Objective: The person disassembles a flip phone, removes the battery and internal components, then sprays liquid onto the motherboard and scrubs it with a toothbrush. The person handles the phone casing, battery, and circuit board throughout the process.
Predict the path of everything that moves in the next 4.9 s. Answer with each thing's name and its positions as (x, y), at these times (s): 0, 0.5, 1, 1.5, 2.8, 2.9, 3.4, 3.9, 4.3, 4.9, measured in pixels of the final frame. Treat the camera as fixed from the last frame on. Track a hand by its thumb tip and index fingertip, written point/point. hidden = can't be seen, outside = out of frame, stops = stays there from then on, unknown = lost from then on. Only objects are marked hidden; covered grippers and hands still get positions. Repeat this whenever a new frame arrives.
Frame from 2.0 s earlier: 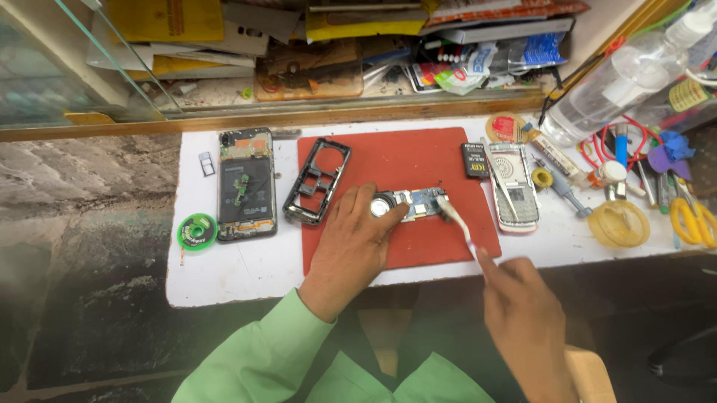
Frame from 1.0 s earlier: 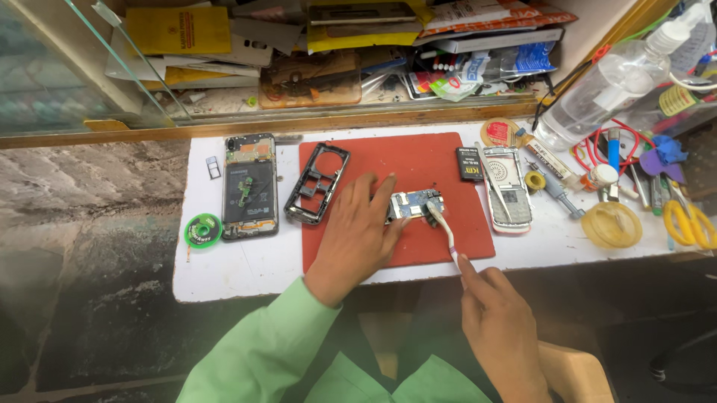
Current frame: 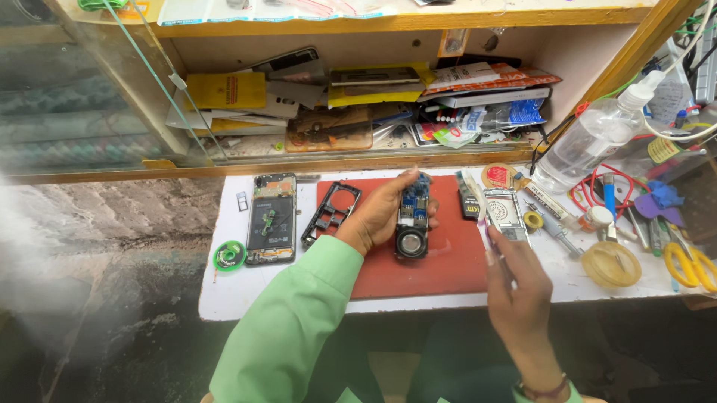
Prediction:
blue phone circuit board with round speaker: (413, 216) (412, 215) (403, 206) (403, 205) (401, 205) (400, 205) (401, 206) (401, 206) (405, 203) (409, 204)
white and pink toothbrush: (485, 229) (472, 219) (413, 211) (419, 204) (407, 216) (406, 207) (402, 215) (402, 223) (419, 230) (440, 229)
left hand: (418, 173)/(427, 185) (404, 167)/(439, 182) (379, 164)/(415, 160) (375, 163)/(412, 159) (374, 164)/(412, 159) (373, 164)/(411, 159) (373, 164)/(408, 157) (372, 164)/(409, 158) (374, 164)/(413, 165) (385, 163)/(418, 170)
right hand: (491, 257)/(492, 230) (482, 231)/(482, 208) (423, 242)/(423, 206) (418, 239)/(416, 205) (413, 249)/(410, 218) (411, 245)/(408, 212) (410, 250)/(407, 217) (413, 259)/(409, 228) (429, 265)/(423, 233) (448, 255)/(445, 228)

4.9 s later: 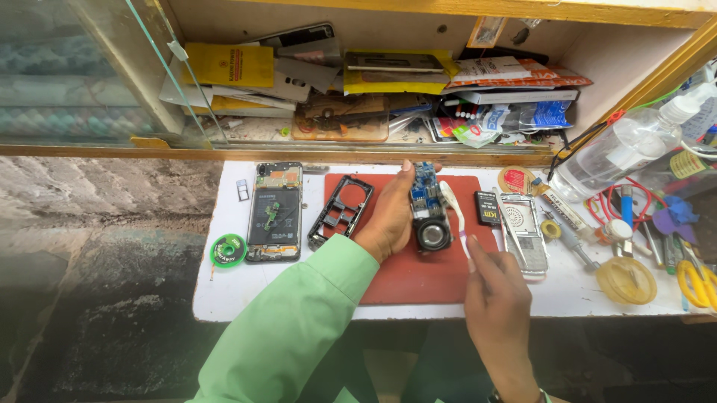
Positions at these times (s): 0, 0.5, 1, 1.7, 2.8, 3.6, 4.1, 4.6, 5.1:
blue phone circuit board with round speaker: (428, 207) (446, 236) (436, 243) stops
white and pink toothbrush: (465, 238) (496, 269) (477, 291) (447, 284) (446, 280) (446, 279) (456, 305) (461, 304) (466, 292)
left hand: (407, 161)/(440, 170) (448, 267)/(460, 204) (423, 277)/(426, 228) (419, 270)/(420, 249) (419, 271)/(421, 250) (419, 271)/(420, 250) (418, 270)/(420, 249) (419, 270)/(421, 248) (406, 271)/(429, 253)
right hand: (472, 267)/(471, 238) (500, 300)/(503, 270) (481, 333)/(483, 297) (458, 332)/(456, 290) (455, 328)/(454, 287) (453, 333)/(455, 291) (463, 355)/(463, 311) (467, 353)/(468, 311) (477, 340)/(476, 296)

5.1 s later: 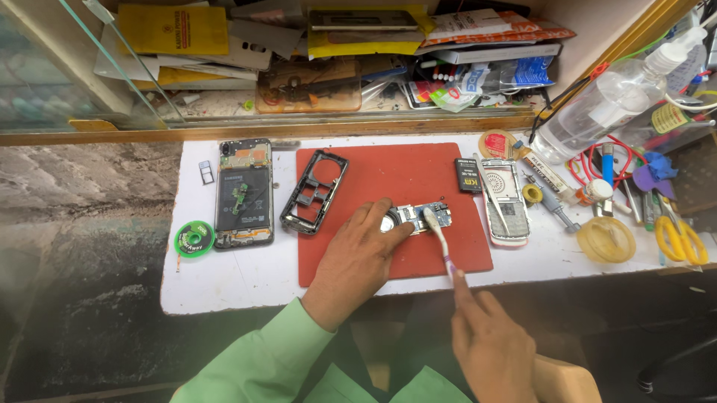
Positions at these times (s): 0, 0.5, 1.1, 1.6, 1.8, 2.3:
white and pink toothbrush: (448, 262) (462, 249) (436, 257) (434, 261) (455, 261) (463, 257)
right hand: (461, 309)/(458, 266) (463, 299)/(462, 261) (453, 301)/(450, 265) (458, 306)/(454, 265) (469, 306)/(464, 270) (476, 304)/(471, 264)

